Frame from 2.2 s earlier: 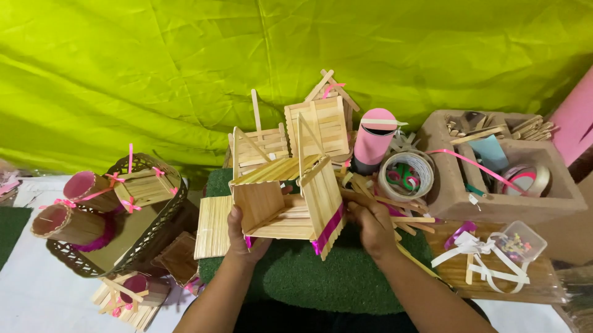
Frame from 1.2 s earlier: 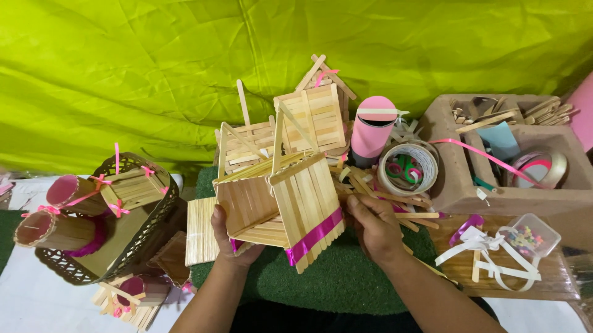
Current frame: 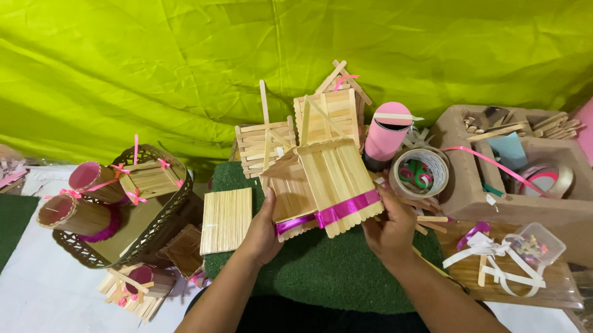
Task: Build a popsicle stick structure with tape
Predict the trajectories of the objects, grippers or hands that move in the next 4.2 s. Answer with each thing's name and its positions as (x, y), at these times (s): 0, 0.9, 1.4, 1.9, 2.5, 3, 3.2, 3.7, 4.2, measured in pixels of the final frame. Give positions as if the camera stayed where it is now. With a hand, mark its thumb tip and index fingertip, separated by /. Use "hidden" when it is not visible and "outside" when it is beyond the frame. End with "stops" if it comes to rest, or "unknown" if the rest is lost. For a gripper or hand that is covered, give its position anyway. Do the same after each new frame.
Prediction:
popsicle stick house with magenta ribbon: (320, 188) (315, 194) (312, 196) (304, 201) (296, 201) (300, 205) (302, 206) (294, 209) (291, 216)
left hand: (267, 184)/(302, 200) (279, 226)/(281, 202) (299, 236)/(303, 232) (300, 240)/(300, 225) (286, 244)/(281, 234) (282, 248)/(280, 236) (269, 235)/(272, 228) (286, 220)/(286, 227) (296, 214)/(304, 230)
right hand: (354, 204)/(361, 187) (358, 226)/(361, 210) (355, 233)/(362, 241) (347, 243)/(355, 229) (347, 244)/(346, 229) (358, 243)/(357, 243) (394, 200)/(391, 189) (379, 194)/(377, 187) (357, 208)/(352, 199)

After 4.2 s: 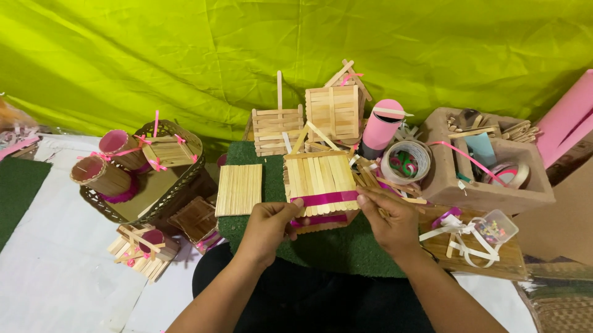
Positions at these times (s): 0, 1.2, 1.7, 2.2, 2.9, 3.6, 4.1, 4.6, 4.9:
popsicle stick house with magenta ribbon: (321, 184) (305, 194) stops
wide white tape roll: (405, 162) (400, 193) (392, 238) (409, 210) (398, 162) (392, 182) (447, 178) (398, 229) (399, 245)
left hand: (304, 199)/(309, 215) (355, 267)/(360, 264) (397, 276)/(379, 254) (330, 271)/(330, 265) (265, 211)/(271, 205) (264, 262)/(269, 232) (281, 287)/(279, 272) (389, 289)/(354, 224) (394, 302)/(364, 217)
right hand: (361, 198)/(356, 189) (405, 224)/(412, 214) (394, 261)/(403, 250) (414, 235)/(416, 218) (405, 178)/(400, 176) (400, 201)/(407, 185) (489, 207)/(443, 203) (422, 264)/(417, 252) (428, 287)/(415, 254)

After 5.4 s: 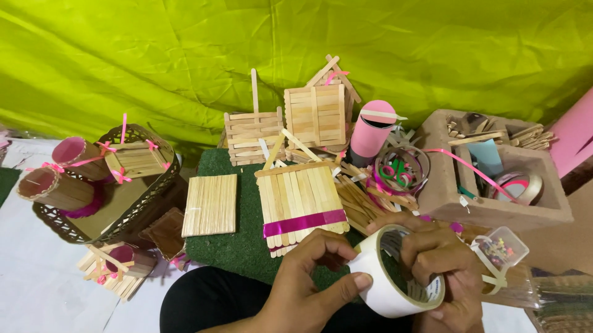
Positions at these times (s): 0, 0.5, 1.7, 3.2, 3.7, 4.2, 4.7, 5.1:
wide white tape roll: (398, 271) (393, 294) (381, 244) (383, 241) (400, 239) (424, 215) (418, 214) (418, 214)
yellow and black utility knife: (427, 261) (427, 261) (427, 261) (434, 236) (448, 221) (475, 229) (462, 242) (439, 241)
left hand: (367, 277)/(354, 261) (356, 296)/(346, 290) (333, 249)/(329, 256) (343, 248)/(331, 253) (358, 248)/(348, 251) (382, 231)/(375, 238) (382, 228)/(380, 230) (382, 229)/(382, 230)
right hand: (432, 306)/(426, 290) (424, 330)/(423, 306) (385, 233)/(395, 229) (436, 243)/(424, 232) (450, 246)/(431, 224) (475, 251)/(467, 266) (444, 279)/(433, 261) (434, 276)/(425, 280)

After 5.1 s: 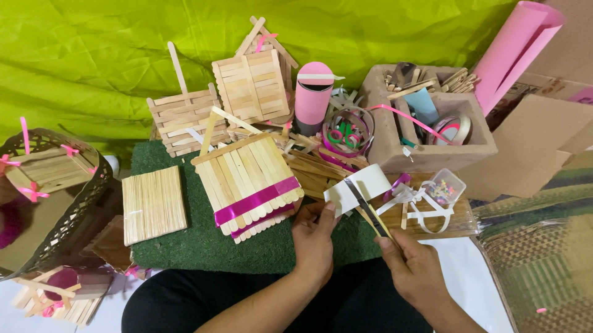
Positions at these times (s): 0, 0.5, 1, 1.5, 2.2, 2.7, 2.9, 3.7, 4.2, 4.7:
yellow and black utility knife: (371, 216) (375, 222) (358, 217) (357, 218) (349, 218) (350, 219) (351, 220) (347, 216) stops
left hand: (330, 206)/(330, 207) (328, 208)/(327, 210) (326, 210)/(326, 212) (325, 208)/(325, 214) (327, 212)/(327, 215) (325, 209)/(323, 220) (323, 206)/(321, 216) (322, 204)/(318, 217) (323, 203)/(321, 217) (325, 206)/(322, 214)
right hand: (383, 241)/(376, 246) (390, 256)/(386, 221) (377, 251)/(372, 219) (376, 252)/(370, 220) (373, 256)/(364, 222) (373, 258)/(364, 223) (373, 257)/(365, 225) (371, 257)/(363, 224) (369, 250)/(362, 216) (365, 251)/(359, 216)

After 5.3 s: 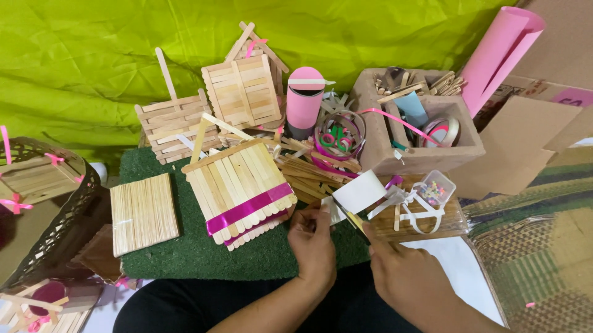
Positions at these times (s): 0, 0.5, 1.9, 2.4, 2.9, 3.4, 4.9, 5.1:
yellow and black utility knife: (353, 220) (356, 226) (358, 228) (360, 232) (356, 228) (370, 237) (409, 97) (401, 104)
small cut piece of white tape: hidden hidden hidden hidden hidden (328, 206) (338, 224) (337, 227)
left hand: (325, 205)/(321, 218) (323, 204)/(320, 218) (324, 205)/(320, 217) (324, 207)/(320, 215) (322, 207)/(319, 216) (319, 208)/(316, 215) (332, 222)/(328, 227) (329, 226)/(325, 230)
right hand: (373, 256)/(367, 223) (375, 264)/(369, 230) (381, 265)/(371, 232) (382, 270)/(376, 234) (378, 268)/(371, 233) (388, 268)/(380, 233) (420, 116)/(418, 101) (421, 118)/(414, 109)

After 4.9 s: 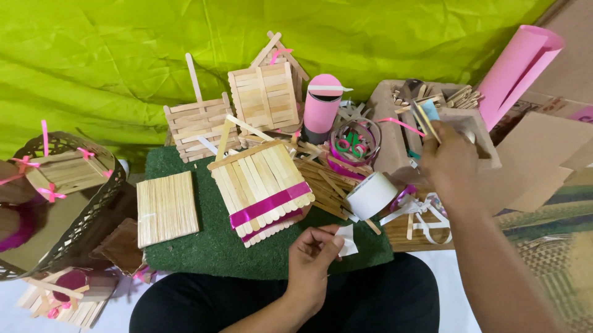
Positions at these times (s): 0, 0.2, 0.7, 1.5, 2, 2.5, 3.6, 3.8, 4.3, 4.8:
yellow and black utility knife: (422, 118) (414, 125) (420, 154) stops
small cut piece of white tape: (346, 240) (345, 244) (336, 247) (350, 243) (305, 251) (299, 276) (296, 216) (292, 214) stops
left hand: (340, 238)/(335, 243) (337, 242)/(332, 246) (330, 250)/(321, 250) (284, 255)/(284, 242) (291, 261)/(292, 262) (286, 276)/(282, 282) (239, 210)/(251, 208) (253, 209)/(264, 203) (260, 205)/(271, 208) (262, 205)/(274, 203)
right hand: (432, 137)/(431, 121) (433, 138)/(426, 129) (366, 219)/(359, 211) (366, 231)/(366, 236) (344, 252)/(346, 224) (305, 265)/(310, 266) (308, 211)/(310, 220) (304, 209)/(310, 221) stops

